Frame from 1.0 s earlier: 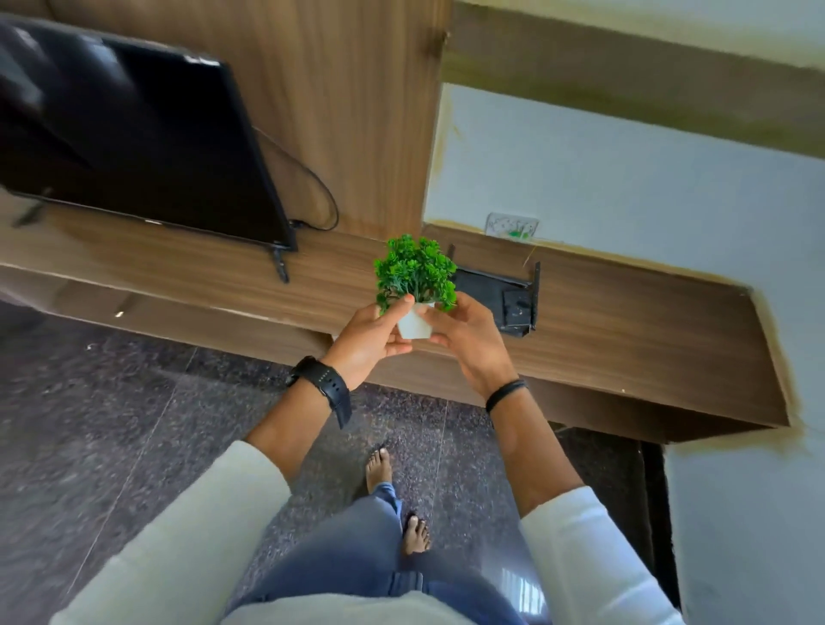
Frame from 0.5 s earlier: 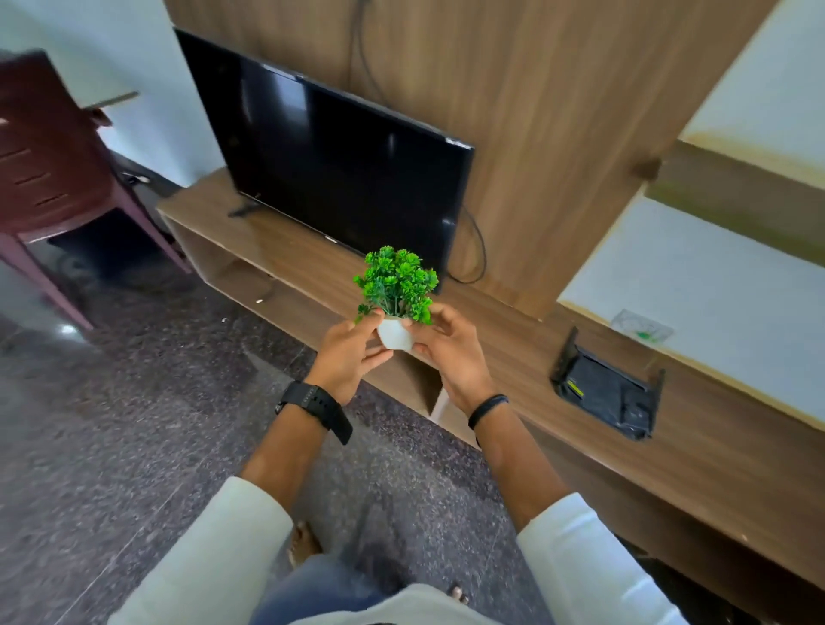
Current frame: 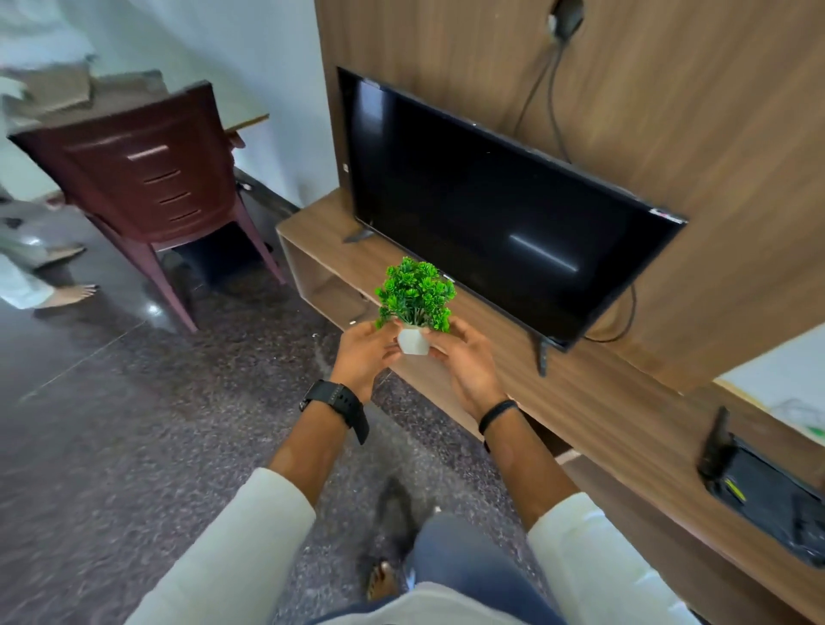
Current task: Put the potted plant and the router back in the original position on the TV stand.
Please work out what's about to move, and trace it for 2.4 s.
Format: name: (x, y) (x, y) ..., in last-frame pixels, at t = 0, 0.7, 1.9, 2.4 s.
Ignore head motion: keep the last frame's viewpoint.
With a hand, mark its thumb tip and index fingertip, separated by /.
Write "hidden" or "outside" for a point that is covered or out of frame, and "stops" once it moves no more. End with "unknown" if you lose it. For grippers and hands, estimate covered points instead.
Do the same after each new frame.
small green plant in white pot: (414, 305) (349, 194) (334, 207) (338, 215)
left hand: (400, 322)/(405, 322) (340, 206)/(343, 203) (322, 211)/(328, 203) (331, 217)/(334, 218)
right hand: (422, 334)/(422, 319) (354, 215)/(358, 203) (331, 225)/(340, 211) (332, 227)/(345, 217)

